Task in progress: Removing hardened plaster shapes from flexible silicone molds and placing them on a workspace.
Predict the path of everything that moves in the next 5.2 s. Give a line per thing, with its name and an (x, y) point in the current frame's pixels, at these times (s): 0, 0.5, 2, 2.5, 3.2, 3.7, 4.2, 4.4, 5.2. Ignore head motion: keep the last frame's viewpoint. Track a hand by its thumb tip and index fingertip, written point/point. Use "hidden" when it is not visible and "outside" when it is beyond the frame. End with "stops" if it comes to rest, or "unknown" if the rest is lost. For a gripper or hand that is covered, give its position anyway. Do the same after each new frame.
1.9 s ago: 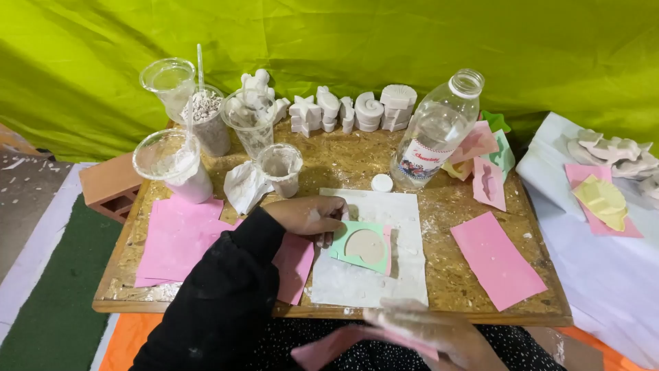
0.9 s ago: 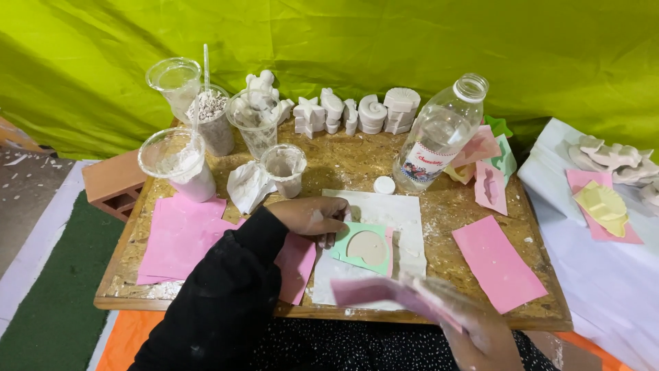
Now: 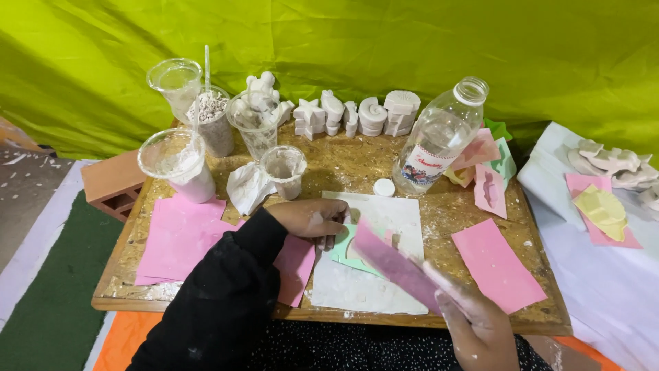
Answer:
pink rectangular sheet: (395, 266) (371, 346) hidden (403, 270) (431, 249) (366, 355) (398, 282) (374, 327) (389, 359)
right hand: (441, 296)/(432, 262) outside/(394, 330) unknown

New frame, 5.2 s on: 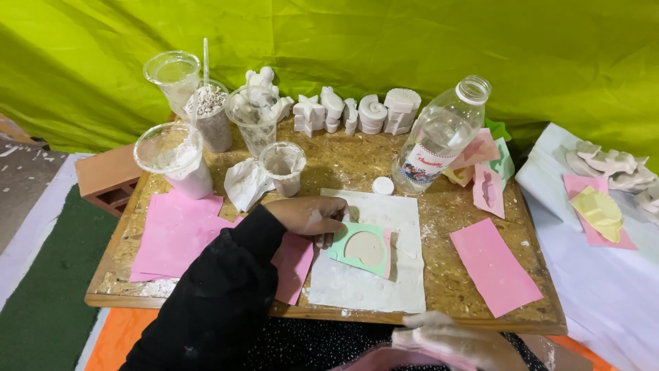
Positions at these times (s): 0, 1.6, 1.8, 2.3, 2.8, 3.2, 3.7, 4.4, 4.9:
pink rectangular sheet: (389, 358) (424, 248) (373, 344) (451, 245) (423, 272) (391, 303) (410, 278) (411, 272) (379, 366)
left hand: (346, 227)/(335, 225) (345, 224)/(356, 221) (346, 226)/(343, 228) stops
right hand: (444, 357)/(420, 310) (464, 306)/(449, 267) (426, 358)/(423, 345) (468, 308)/(451, 273) unknown

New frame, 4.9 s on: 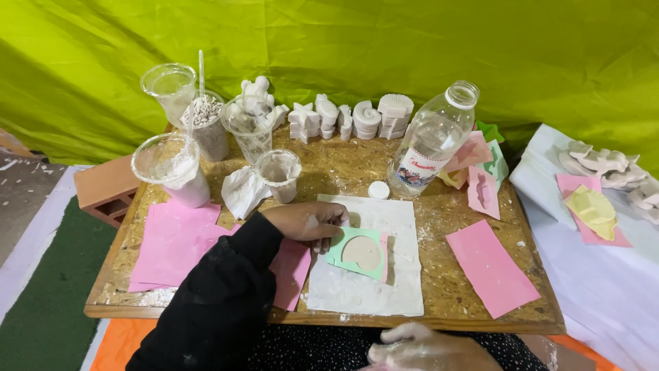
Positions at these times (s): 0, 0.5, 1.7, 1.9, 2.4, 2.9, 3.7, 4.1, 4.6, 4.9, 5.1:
pink rectangular sheet: (376, 368) (408, 256) (389, 277) (363, 335) (412, 263) (401, 287) (379, 333) (406, 286) (383, 297) (408, 260) (394, 364)
left hand: (343, 231)/(336, 230) (343, 229)/(338, 229) (343, 232)/(343, 230) (343, 230)/(338, 228) (343, 228)/(340, 229) (343, 233)/(351, 231) (342, 238)/(351, 234) (344, 235)/(351, 235) (346, 227)/(352, 224) (345, 239)/(358, 214) (343, 250)/(363, 220)
right hand: (410, 341)/(395, 328) (445, 307)/(429, 272) (435, 314)/(428, 279) (428, 358)/(398, 316) (457, 316)/(431, 270) (424, 364)/(397, 352) (457, 350)/(426, 317) (463, 306)/(453, 283) (437, 324)/(411, 296) (444, 294)/(436, 266) (417, 352)/(394, 331)

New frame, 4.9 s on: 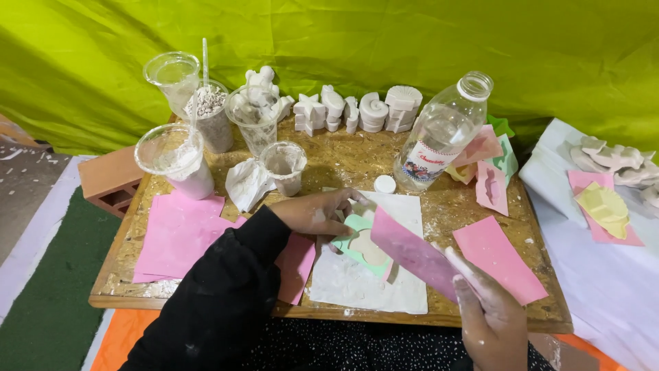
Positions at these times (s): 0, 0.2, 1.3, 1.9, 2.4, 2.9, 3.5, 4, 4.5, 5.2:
mint green silicone mold with plaster: (362, 244) (369, 246) (369, 249) (371, 247) (398, 234) (468, 220) (468, 219) (465, 212) stops
pink rectangular sheet: (416, 254) (402, 357) (442, 247) stops
left hand: (352, 232)/(365, 207) (350, 242)/(370, 213) (356, 222)/(350, 225) (358, 221)/(364, 222) (360, 207)/(374, 204) (356, 196)/(363, 198) (354, 193)/(358, 197) (355, 194)/(353, 199) (360, 194)/(357, 199) (370, 190)/(371, 194)
right hand: (452, 289)/(444, 261) (424, 346)/(401, 325) (451, 243)/(462, 222) (400, 251)/(393, 254) (432, 243)/(430, 243) (499, 228)/(499, 227) (494, 232)/(498, 228) (497, 241)/(501, 228) (497, 270)/(509, 260) (620, 238)/(624, 232)

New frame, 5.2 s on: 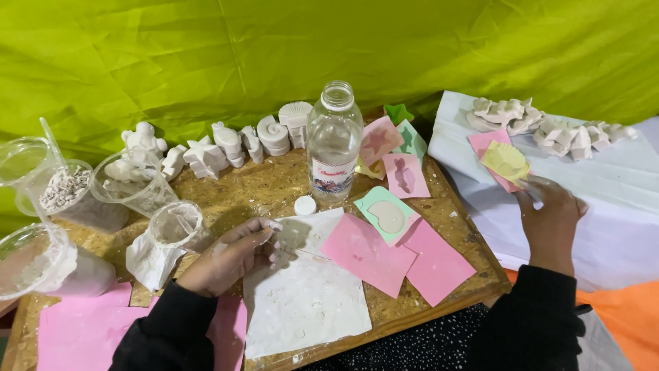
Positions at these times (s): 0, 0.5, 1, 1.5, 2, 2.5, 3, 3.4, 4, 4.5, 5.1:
yellow silicone mold with plaster: (506, 162) (502, 169) (506, 164) (437, 185) (357, 209) (263, 238) (279, 256) (305, 250) (282, 224) (303, 230) (307, 233)
pink sheet with plaster specks: (490, 144) (494, 157) (488, 155) (543, 185) (314, 264) (280, 273) outside (56, 364) stops
left hand: (268, 232)/(272, 235) (267, 235)/(272, 239) (269, 233)/(274, 239) (268, 235)/(272, 240) (250, 237)/(284, 241) (232, 226)/(255, 265) (225, 209)/(279, 201) (249, 213)/(281, 215) (234, 222)/(242, 228) (254, 231)/(259, 237) (256, 235)/(254, 240)
right hand: (519, 192)/(520, 185) (496, 204)/(522, 163) (527, 185)/(523, 177) (575, 187)/(584, 228) (335, 242)/(337, 247) (303, 256)/(310, 244) outside outside/(85, 370) (292, 246)/(300, 233) (312, 238)/(316, 234) (331, 236)/(331, 226)

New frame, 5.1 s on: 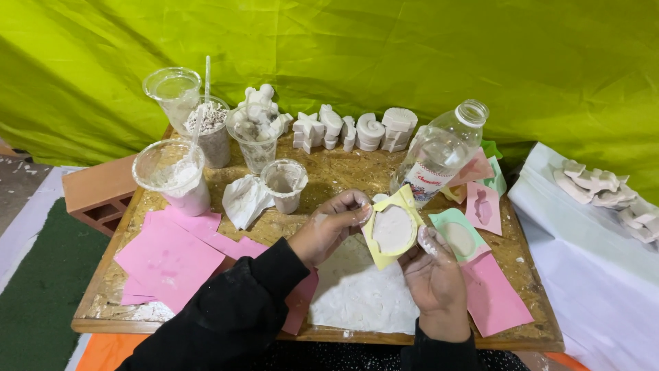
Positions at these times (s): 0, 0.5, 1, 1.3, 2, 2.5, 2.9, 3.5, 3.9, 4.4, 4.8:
yellow silicone mold with plaster: (392, 227) (389, 230) (391, 228) (387, 238) (387, 237) (375, 227) (377, 232) (378, 234) (378, 234) (375, 226) (381, 228)
left hand: (369, 210)/(365, 214) (371, 212)/(362, 219) (376, 216)/(361, 220) (371, 211)/(359, 219) (371, 208)/(355, 217) (381, 229)/(380, 213) (382, 236)/(380, 220) (383, 236)/(380, 219) (384, 237)/(380, 218) (380, 227)/(375, 210) (377, 217)/(373, 216)
right hand: (420, 236)/(422, 227) (417, 231)/(416, 227) (390, 238)/(406, 210) (388, 238)/(398, 215) (389, 238)/(397, 218) (403, 233)/(404, 230) (412, 237)/(410, 227) (411, 234)/(409, 225) (407, 230)/(396, 220) (421, 230)/(421, 227) (401, 236)/(410, 218)

